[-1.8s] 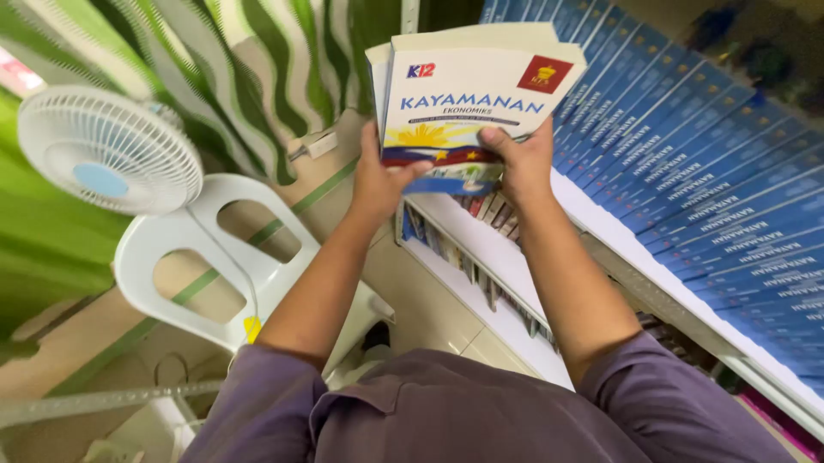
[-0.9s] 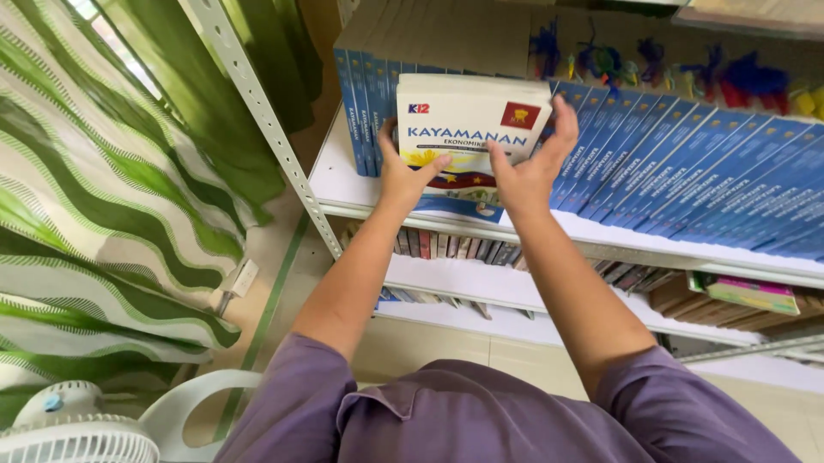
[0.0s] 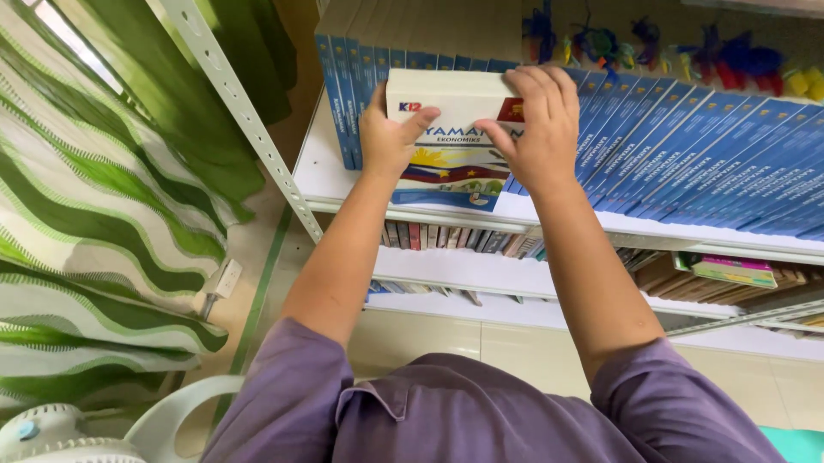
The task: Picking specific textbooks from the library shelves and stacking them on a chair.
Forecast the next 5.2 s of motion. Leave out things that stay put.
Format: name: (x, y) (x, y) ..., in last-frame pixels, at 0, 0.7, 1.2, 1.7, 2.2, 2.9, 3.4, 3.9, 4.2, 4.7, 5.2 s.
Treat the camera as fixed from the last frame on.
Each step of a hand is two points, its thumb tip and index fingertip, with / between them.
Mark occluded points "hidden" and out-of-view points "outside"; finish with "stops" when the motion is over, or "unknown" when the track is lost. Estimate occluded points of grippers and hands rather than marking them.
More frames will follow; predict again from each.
bundle of Kayamanan Ekonomiks textbooks: (453, 144) (436, 146) (293, 170) (268, 178) (284, 124) (283, 119) (312, 81) (329, 83) (335, 86) stops
left hand: (439, 109)/(405, 79) (426, 177)/(398, 149) (300, 217)/(259, 227) (287, 225)/(248, 238) (303, 166)/(261, 173) (293, 156)/(264, 166) (323, 119)/(289, 124) (323, 110)/(298, 96) (327, 112)/(310, 104) (333, 107)/(314, 99) (314, 96)/(295, 73)
right hand: (474, 122)/(512, 75) (447, 140)/(475, 105) (301, 161)/(267, 95) (255, 139)/(207, 102) (267, 77)/(221, 31) (293, 41)/(298, 21) (313, 56)/(303, 17) (311, 54)/outside (324, 54)/(300, 7) (327, 54)/(315, 17) (323, 54)/(325, 15)

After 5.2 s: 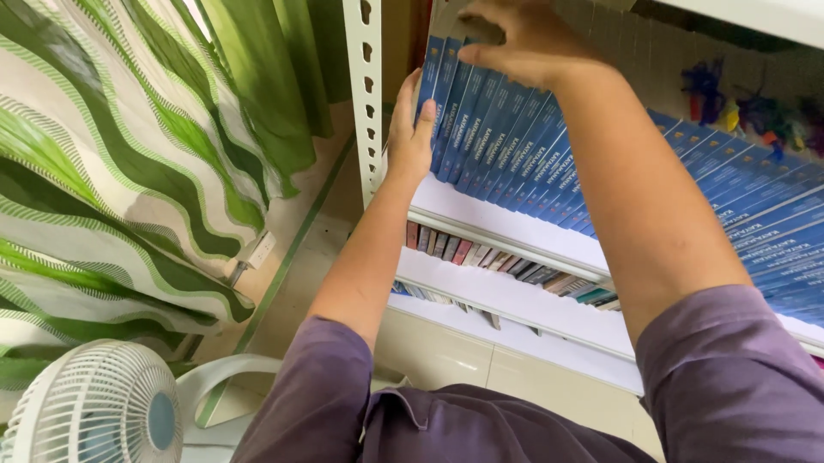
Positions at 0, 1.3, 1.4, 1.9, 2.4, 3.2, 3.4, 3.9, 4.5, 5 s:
bundle of Kayamanan Ekonomiks textbooks: (440, 84) (498, 100) stops
left hand: (428, 101)/(411, 70) (747, 177)/(817, 127) (810, 207)/outside outside outside outside outside outside outside outside
right hand: (461, 60)/(469, 15) outside outside outside outside outside outside outside outside outside

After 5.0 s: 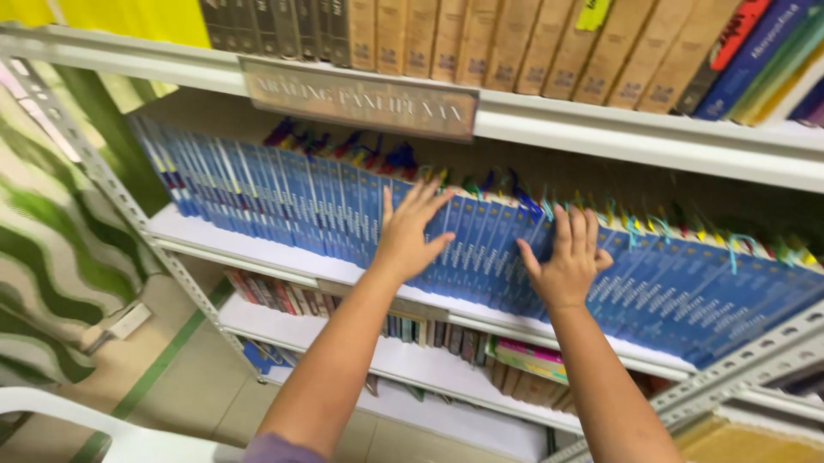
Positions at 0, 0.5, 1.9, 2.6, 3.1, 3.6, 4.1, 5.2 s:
stack of yellow music textbooks: (32, 10) (32, 10) (32, 10) outside outside outside outside outside
left hand: (450, 239)/(450, 193) (283, 253)/(278, 224) (2, 2)/outside outside (20, 3)/outside (27, 8)/outside outside outside
right hand: (521, 241)/(562, 208) (511, 254)/(552, 222) (119, 1)/outside outside (60, 41)/outside (70, 42)/outside (70, 43)/outside (4, 27)/outside

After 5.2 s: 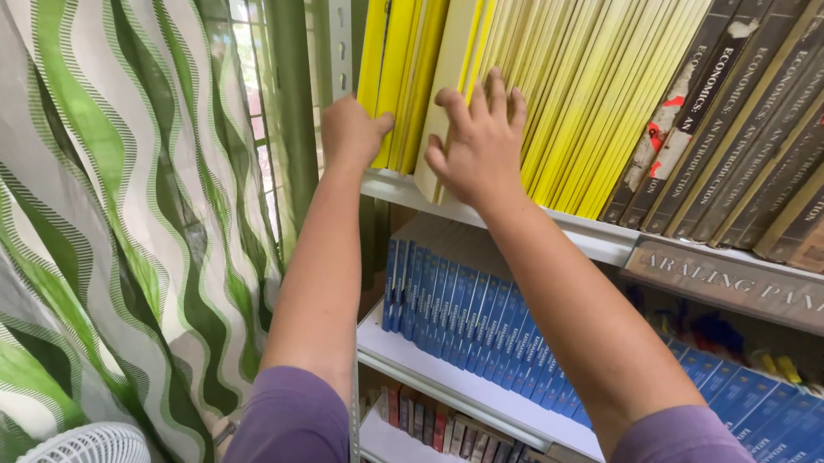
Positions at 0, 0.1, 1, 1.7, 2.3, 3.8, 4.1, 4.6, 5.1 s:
stack of yellow music textbooks: (384, 75) (389, 68) (377, 100) (384, 79) (381, 93) (367, 131) (339, 120) (262, 184) (333, 312)
left hand: (391, 119)/(373, 111) (393, 115)/(374, 109) (398, 110)/(380, 110) (395, 109)/(379, 112) (391, 124)/(374, 122) (380, 148)/(356, 122) (363, 188)/(334, 167) (282, 301)/(250, 260) (320, 406)/(317, 364)
right hand: (436, 139)/(446, 99) (431, 134)/(437, 92) (420, 155)/(446, 83) (417, 163)/(441, 87) (421, 172)/(446, 101) (423, 178)/(452, 109) (424, 181)/(452, 111) (423, 170)/(451, 100) (417, 173)/(443, 102)

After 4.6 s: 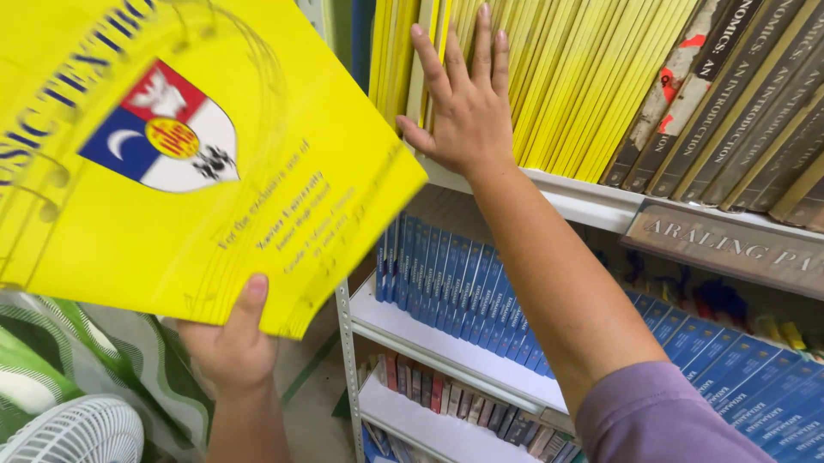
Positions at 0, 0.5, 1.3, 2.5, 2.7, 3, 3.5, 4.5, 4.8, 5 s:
stack of yellow music textbooks: (206, 154) (321, 287) (189, 148) (38, 107) (19, 105) (44, 183) (335, 375) outside outside outside
left hand: (256, 280)/(213, 241) (322, 377)/(316, 336) (286, 255)/(252, 215) (225, 205)/(181, 183) (219, 214)/(171, 179) (232, 259)/(202, 214) (319, 433)/(314, 380) outside outside outside
right hand: (401, 116)/(421, 26) (395, 121)/(412, 29) (387, 88)/outside (333, 101)/(339, 29) (281, 82)/(316, 7) (303, 137)/(315, 67) (412, 378)/(398, 331) outside outside outside

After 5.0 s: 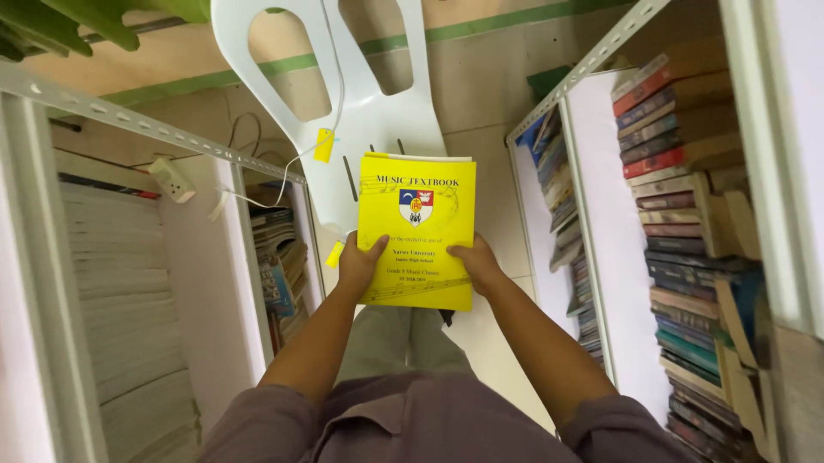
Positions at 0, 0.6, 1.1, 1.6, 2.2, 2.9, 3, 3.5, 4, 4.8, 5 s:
stack of yellow music textbooks: (416, 231) (399, 169) (400, 157) (366, 210) hidden hidden hidden hidden hidden hidden hidden
left hand: (386, 235)/(371, 230) (376, 178)/(364, 177) (379, 170)/(359, 149) (455, 141)/(448, 103) outside unknown
right hand: (449, 249)/(449, 230) (427, 188)/(428, 175) (438, 167)/(445, 162) (491, 143)/(491, 133) unknown

